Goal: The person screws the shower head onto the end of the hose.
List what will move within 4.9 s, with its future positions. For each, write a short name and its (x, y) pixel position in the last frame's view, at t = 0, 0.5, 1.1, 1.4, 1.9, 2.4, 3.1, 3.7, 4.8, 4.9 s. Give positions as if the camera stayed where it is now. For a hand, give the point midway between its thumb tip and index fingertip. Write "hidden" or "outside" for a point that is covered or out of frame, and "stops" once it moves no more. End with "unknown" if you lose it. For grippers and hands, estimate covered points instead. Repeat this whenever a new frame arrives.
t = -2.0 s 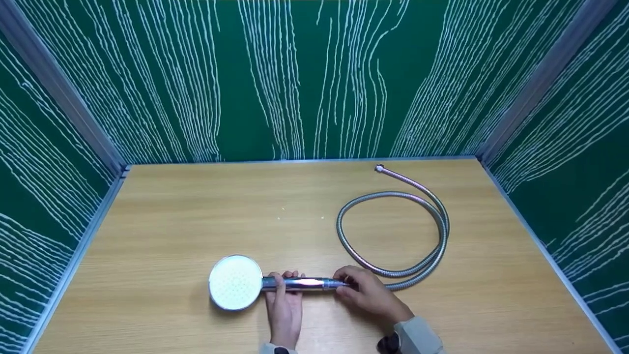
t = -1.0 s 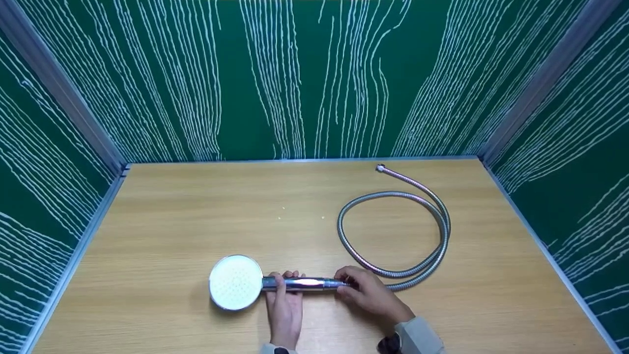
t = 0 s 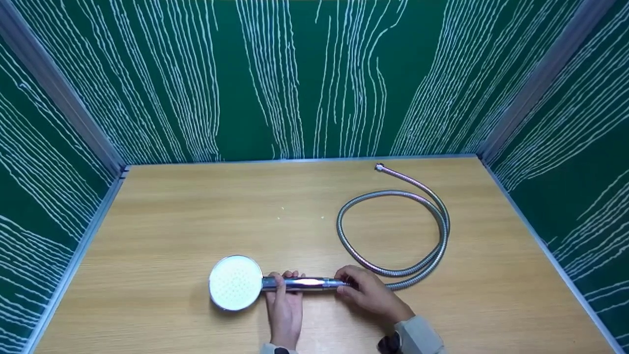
chrome shower head with white face: (255, 284) (255, 284) (256, 283) (257, 283) (256, 284) (257, 283) (257, 283) (257, 282) (264, 254) (266, 254)
left hand: (290, 271) (290, 270) (290, 270) (291, 270) (291, 271) (290, 271) (291, 271) (291, 270) (302, 259) (302, 259)

